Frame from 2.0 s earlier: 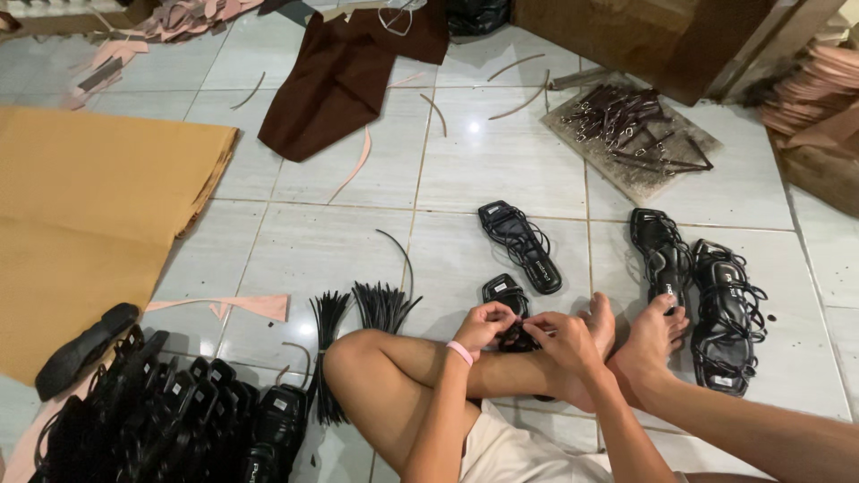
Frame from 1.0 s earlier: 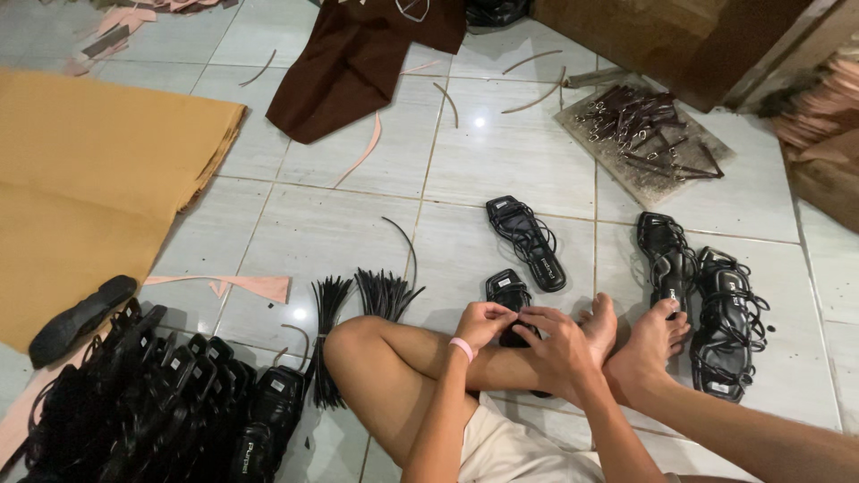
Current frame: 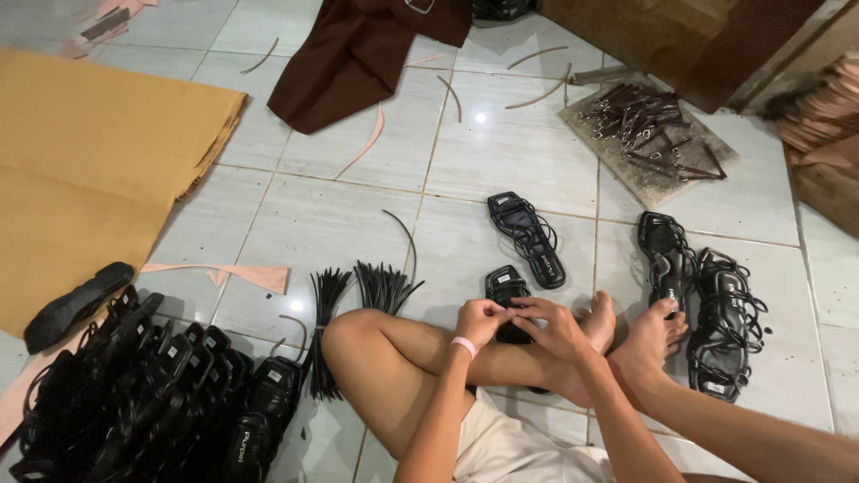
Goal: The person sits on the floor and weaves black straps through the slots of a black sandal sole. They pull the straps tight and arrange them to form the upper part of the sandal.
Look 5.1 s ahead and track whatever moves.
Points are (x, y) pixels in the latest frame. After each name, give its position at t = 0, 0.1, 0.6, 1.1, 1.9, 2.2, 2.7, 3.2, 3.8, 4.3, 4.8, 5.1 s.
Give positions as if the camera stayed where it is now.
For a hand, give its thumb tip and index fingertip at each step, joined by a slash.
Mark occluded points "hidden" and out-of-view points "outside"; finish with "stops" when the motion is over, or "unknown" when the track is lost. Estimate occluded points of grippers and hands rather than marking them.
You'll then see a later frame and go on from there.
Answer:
right hand: (518, 322)/(516, 309) (516, 320)/(513, 306) (514, 323)/(517, 312) (525, 331)/(521, 306) (517, 327)/(517, 313) (526, 326)/(531, 313) (531, 324)/(533, 319) (529, 323)/(536, 317) (516, 334)/(512, 325) (518, 334)/(514, 328) (516, 327)/(523, 323) (516, 329)/(521, 328)

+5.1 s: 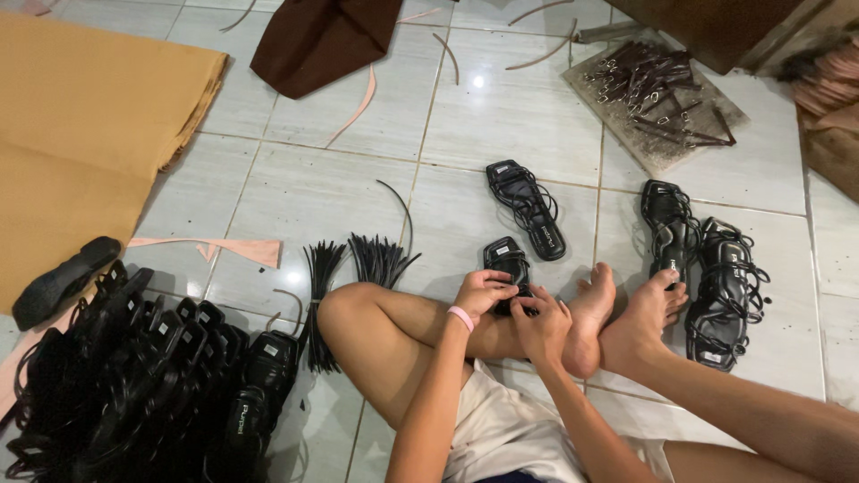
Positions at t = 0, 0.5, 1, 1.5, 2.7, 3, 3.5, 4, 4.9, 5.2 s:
thin black strap: (407, 211) (407, 211) (407, 211) (407, 211) (407, 211) (407, 211) (406, 216) (455, 223) (548, 240) (557, 247)
left hand: (515, 289)/(511, 277) (514, 290)/(509, 275) (505, 277)/(510, 275) (512, 306)/(512, 273) (499, 273)/(510, 279) (465, 255)/(469, 252) (390, 254)/(388, 252) (422, 250)/(419, 249) (512, 290)/(511, 278) (494, 275)/(496, 268)
right hand: (515, 302)/(520, 302) (514, 308)/(517, 307) (518, 306)/(522, 302) (531, 294)/(530, 280) (554, 292)/(545, 280) (555, 296)/(542, 281) (546, 292)/(538, 282) (542, 294)/(536, 284) (526, 271)/(522, 261) (554, 261)/(539, 262)

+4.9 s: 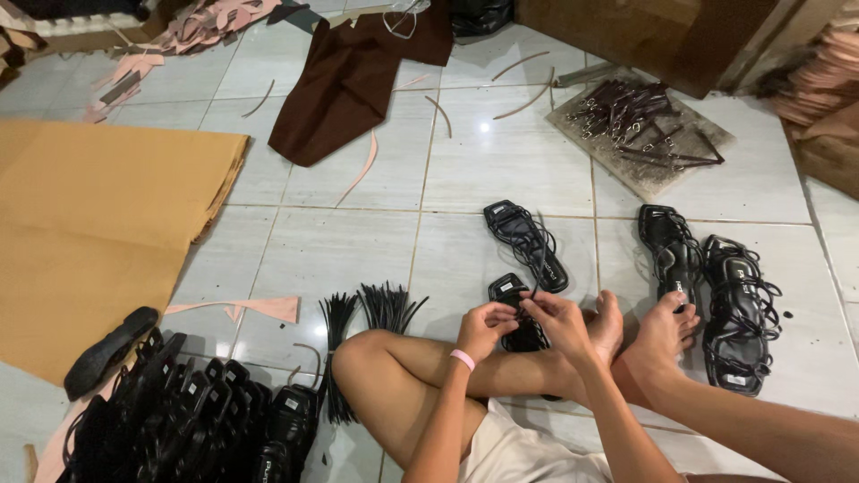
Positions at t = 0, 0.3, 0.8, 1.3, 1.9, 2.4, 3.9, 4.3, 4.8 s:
thin black strap: (541, 272) (549, 278) (526, 304) (561, 279) (532, 268) (526, 275) (544, 353) (530, 329) (524, 313)
left hand: (516, 324)/(513, 313) (496, 311)/(498, 304) (497, 292)/(485, 269) (504, 314)/(516, 300) (505, 314)/(514, 298) (519, 310)/(524, 308) (516, 304)/(513, 304) (517, 298)/(514, 297) (516, 297)/(512, 297)
right hand: (526, 304)/(522, 294) (551, 292)/(538, 295) (547, 330)/(538, 310) (558, 289)/(556, 279) (533, 261)/(535, 254) (524, 267)/(523, 262) (554, 383)/(553, 371) (521, 338)/(529, 338) (509, 324)/(513, 334)

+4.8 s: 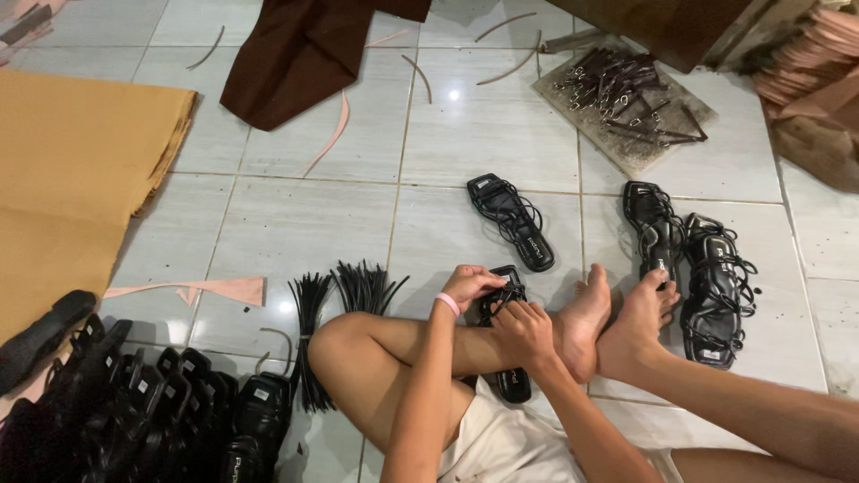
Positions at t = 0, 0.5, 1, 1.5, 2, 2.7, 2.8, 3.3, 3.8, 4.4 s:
thin black strap: (510, 298) (510, 291) (510, 289) (517, 283) (515, 282) (540, 285) (542, 276) (536, 286) (546, 293) (547, 291)
right hand: (496, 312)/(501, 321) (492, 305)/(495, 308) (496, 297)/(500, 298) (519, 288)/(519, 277) (521, 282)/(523, 280) (585, 297)/(582, 290) (566, 295)/(565, 285) (521, 295)/(523, 302) (529, 301)/(524, 310) (529, 297)/(528, 302)

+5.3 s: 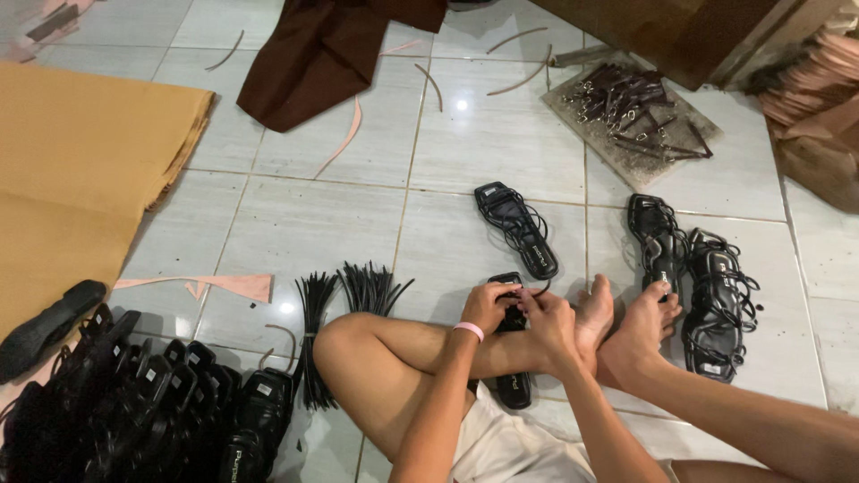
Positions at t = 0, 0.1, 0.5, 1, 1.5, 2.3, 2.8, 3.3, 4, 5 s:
thin black strap: (536, 291) (526, 295) (535, 303) (538, 308) (539, 308) (536, 307) (544, 306) (540, 310) (543, 315) (542, 316)
left hand: (505, 298)/(518, 285) (506, 299)/(519, 284) (514, 298)/(517, 285) (514, 296)/(518, 278) (511, 282)/(508, 285) (507, 276)/(501, 289) (510, 301)/(506, 276) (508, 300)/(520, 290) (511, 298)/(518, 284) (511, 282)/(509, 285)
right hand: (522, 291)/(520, 290) (522, 296)/(522, 292) (526, 302)/(523, 294) (532, 308)/(529, 304) (527, 306)/(523, 300) (526, 301)/(526, 304) (527, 303)/(527, 306) (527, 306)/(528, 309) (531, 311)/(528, 313) (520, 311)/(520, 306)

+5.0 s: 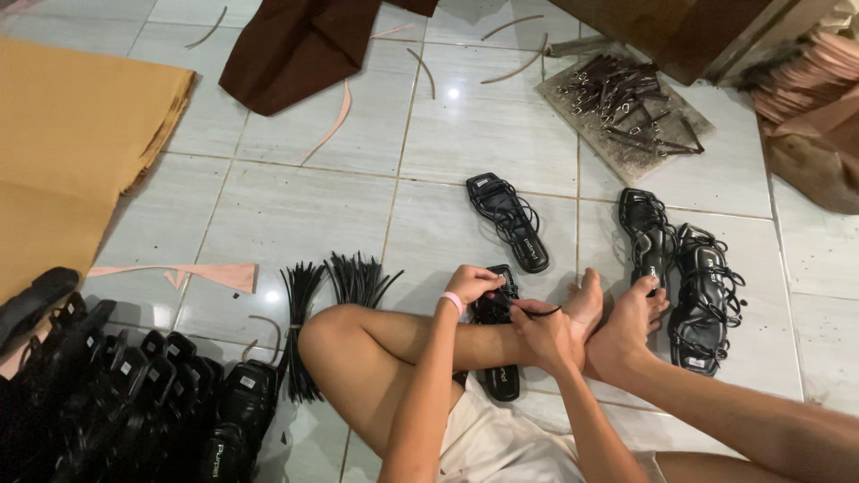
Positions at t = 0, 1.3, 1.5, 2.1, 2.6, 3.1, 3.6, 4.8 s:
thin black strap: (534, 314) (501, 281) (503, 288) (503, 279) (522, 300) (541, 307) (536, 279) (511, 289)
left hand: (503, 278)/(501, 281) (493, 273)/(491, 279) (491, 271)/(489, 277) (488, 270)/(485, 281) (502, 298)/(501, 274) (503, 295)/(509, 282) (502, 294)/(497, 264) (497, 292)/(501, 282)
right hand: (513, 308)/(513, 303) (497, 308)/(499, 274) (494, 293)/(495, 273) (494, 292)/(494, 277) (520, 298)/(521, 297) (523, 304)/(520, 305) (533, 288)/(528, 290) (532, 310)/(520, 284)

